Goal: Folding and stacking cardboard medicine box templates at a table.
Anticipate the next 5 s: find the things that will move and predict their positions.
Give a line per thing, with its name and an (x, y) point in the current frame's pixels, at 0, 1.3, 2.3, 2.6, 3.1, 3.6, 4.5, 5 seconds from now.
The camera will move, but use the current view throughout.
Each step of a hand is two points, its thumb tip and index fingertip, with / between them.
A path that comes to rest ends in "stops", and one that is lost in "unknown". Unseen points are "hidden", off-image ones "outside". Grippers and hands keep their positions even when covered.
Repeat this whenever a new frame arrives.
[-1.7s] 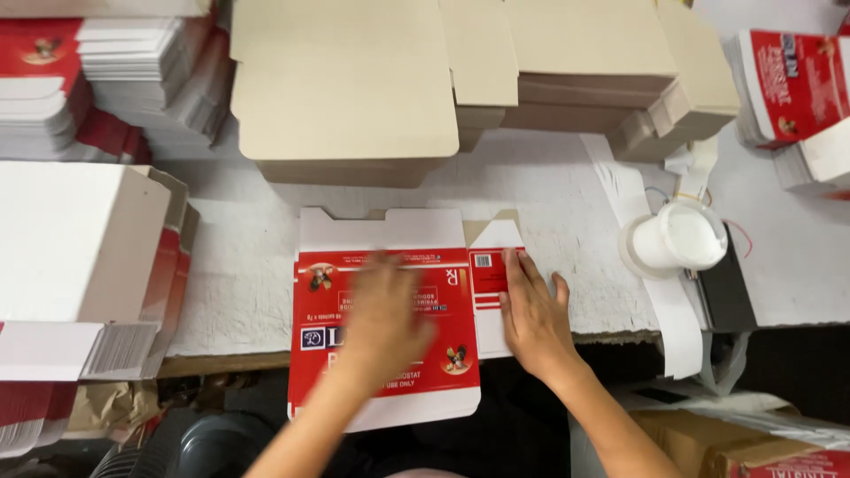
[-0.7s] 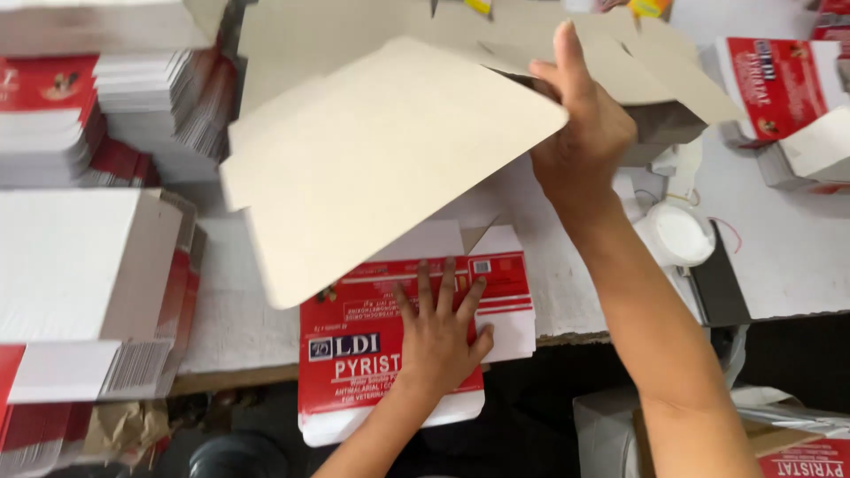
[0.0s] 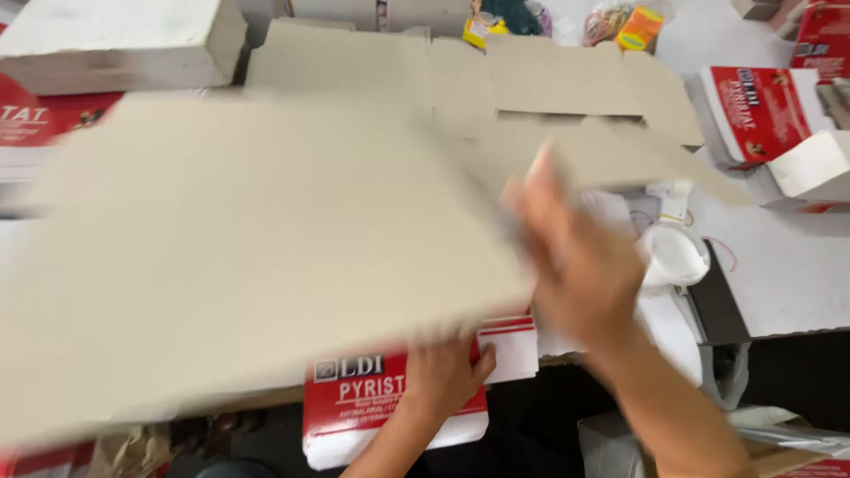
red and white medicine box template with beige back: (332, 239) (423, 318) (419, 339) (419, 339) (414, 335) (414, 332) (417, 342) (410, 342)
right hand: (515, 221)/(520, 184) (476, 316)/(497, 265) (473, 314)/(497, 260) (484, 312)/(508, 255) (664, 274)/(700, 240) (641, 275)/(669, 254) (512, 311)/(497, 294) (493, 306)/(477, 295)

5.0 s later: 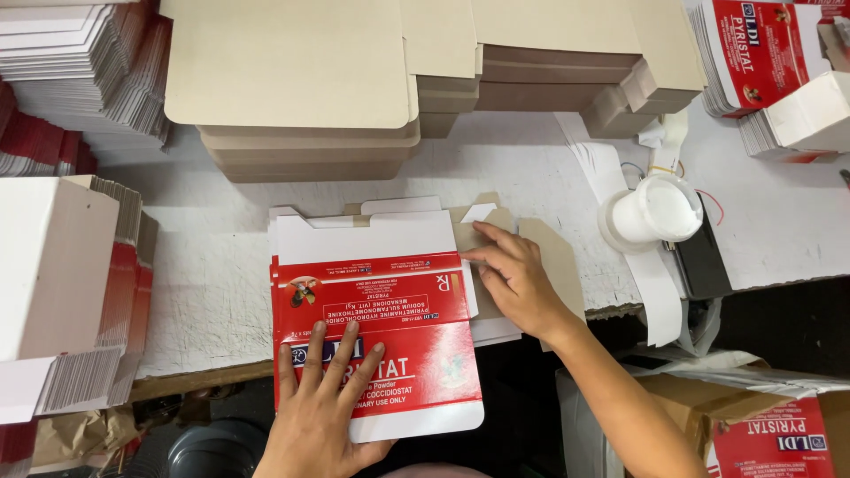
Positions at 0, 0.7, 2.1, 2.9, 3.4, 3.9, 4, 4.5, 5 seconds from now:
red and white medicine box template with beige back: (396, 319) (397, 318) (368, 333) (429, 418) (429, 418) (429, 418) (429, 418) hidden hidden
red and white medicine box template with beige back: (385, 50) (385, 50) (385, 50) (248, 253) (265, 318) (253, 302) (404, 312) (390, 321) (390, 314)
left hand: (395, 436)/(377, 348) (395, 440)/(372, 348) (469, 328)/(459, 276) (468, 325)/(460, 283) (448, 320)/(440, 306) (327, 434)/(318, 375) (337, 380)/(328, 315) (338, 336)/(304, 282) (369, 379)/(370, 342)
right hand: (483, 272)/(466, 261) (577, 282)/(583, 246) (478, 269)/(502, 203) (459, 297)/(447, 270) (461, 296)/(471, 245) (454, 293)/(475, 238) (460, 288)/(482, 231) (456, 293)/(484, 232) (450, 300)/(480, 236)

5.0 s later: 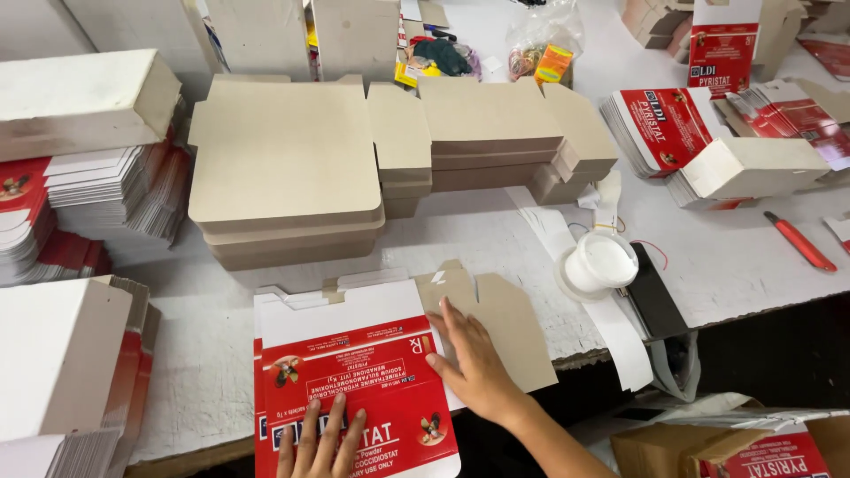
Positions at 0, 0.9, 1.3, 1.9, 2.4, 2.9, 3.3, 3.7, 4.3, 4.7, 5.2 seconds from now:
red and white medicine box template with beige back: (379, 378) (375, 368) (373, 368) (372, 375) (367, 378) (358, 377) (361, 376) (362, 376) (347, 375) (350, 375) (343, 386)
left hand: (364, 450)/(361, 409) (339, 446)/(350, 410) (337, 446)/(349, 408) (345, 453)/(351, 413) outside/(357, 403) outside/(356, 408) outside/(357, 407) (333, 413)/(299, 364) (333, 414)/(301, 364) (349, 396)/(326, 351) (445, 377)/(431, 332)
right hand: (428, 354)/(447, 293) (594, 281)/(626, 240) (585, 283)/(608, 260) (612, 289)/(613, 270) (455, 333)/(442, 316) (449, 325)/(430, 316) (480, 374)/(456, 360) (524, 323)/(532, 285) (449, 352)/(450, 304) (447, 351)/(452, 304) (440, 275)/(437, 220)

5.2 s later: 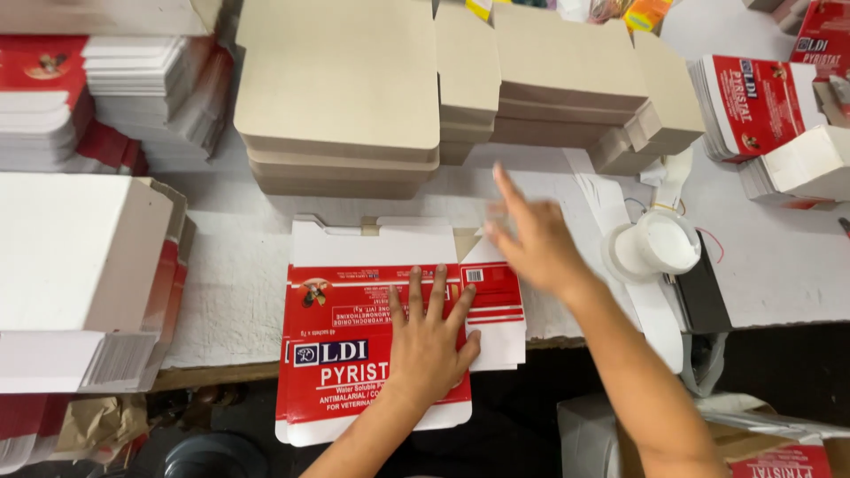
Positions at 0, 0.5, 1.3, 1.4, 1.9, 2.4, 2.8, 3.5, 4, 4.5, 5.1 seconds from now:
red and white medicine box template with beige back: (396, 329) (412, 388) (412, 388) (412, 388) (412, 388) (412, 388) hidden hidden hidden hidden hidden
red and white medicine box template with beige back: (425, 64) (431, 58) (289, 325) (287, 321) (251, 304) (476, 339) (398, 321) stops
left hand: (477, 335)/(468, 288) (477, 336)/(468, 290) (473, 332)/(461, 320) (464, 328)/(450, 314) (285, 376)/(284, 346) (321, 363)/(319, 267) (350, 341)/(335, 287) (345, 342)/(334, 293) (378, 447)/(363, 351) (380, 447)/(360, 358) (380, 445)/(359, 357)
right hand: (489, 230)/(498, 170) (501, 65)/(492, 13) (490, 290)/(494, 247) (477, 286)/(484, 245) (473, 284)/(489, 237) (481, 283)/(507, 235) (490, 280)/(524, 229) (473, 290)/(519, 229) (477, 291)/(519, 227) (487, 288)/(470, 273) (500, 323)/(470, 305)

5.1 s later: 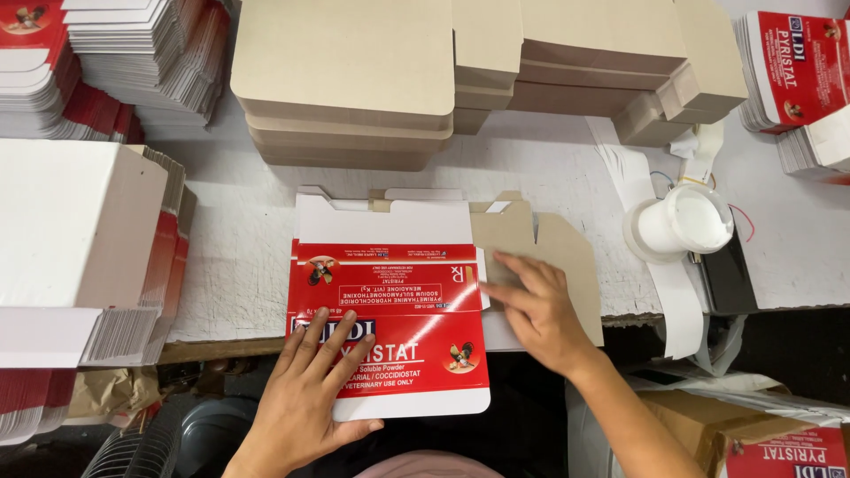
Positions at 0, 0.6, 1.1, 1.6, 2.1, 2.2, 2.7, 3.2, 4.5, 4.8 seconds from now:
red and white medicine box template with beige back: (438, 44) (438, 44) (438, 44) (438, 44) (438, 44) (438, 44) (414, 8) (289, 312) (417, 308) (416, 306)
left hand: (386, 426)/(365, 338) (381, 409)/(360, 328) (351, 347)/(337, 293) (476, 321)/(473, 270) (484, 323)/(482, 275) (484, 323)/(481, 276) (484, 322)/(480, 273) (467, 330)/(463, 324) (376, 312)/(355, 260) (373, 313)/(353, 260)
right hand: (511, 305)/(481, 286) (555, 300)/(587, 240) (493, 295)/(514, 244) (491, 293)/(514, 240) (489, 93)/outside (495, 78)/outside outside (462, 316)/(440, 274) (502, 277)/(525, 219) (492, 285)/(512, 226)

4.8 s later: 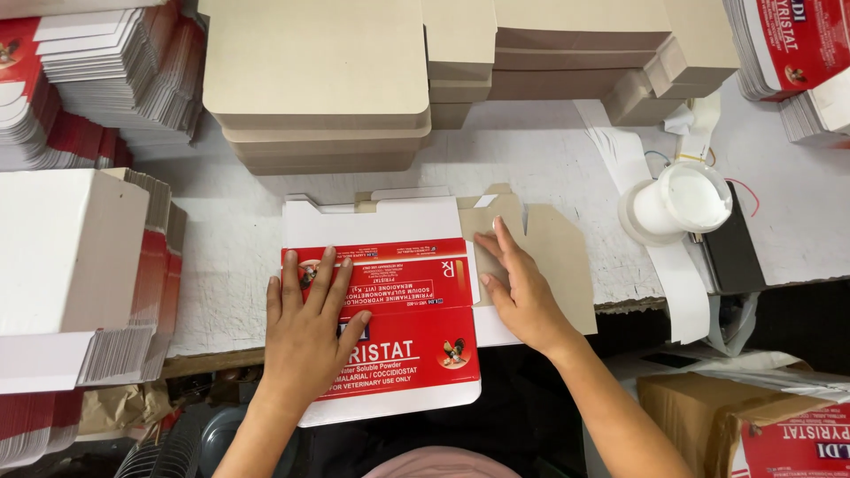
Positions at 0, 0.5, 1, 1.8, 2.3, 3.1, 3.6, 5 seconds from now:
left hand: (366, 315)/(343, 263) (367, 316)/(345, 264) (354, 312)/(346, 264) (394, 427)/(372, 334) (391, 430)/(372, 333) (398, 424)/(369, 339) (399, 423)/(370, 336) (350, 332)/(316, 275)
right hand: (484, 279)/(499, 217) (478, 281)/(499, 218) (652, 222)/(694, 186) (648, 225)/(675, 203) (704, 233)/(694, 204) (489, 253)/(475, 246) (509, 306)/(485, 295) (483, 278)/(493, 229)

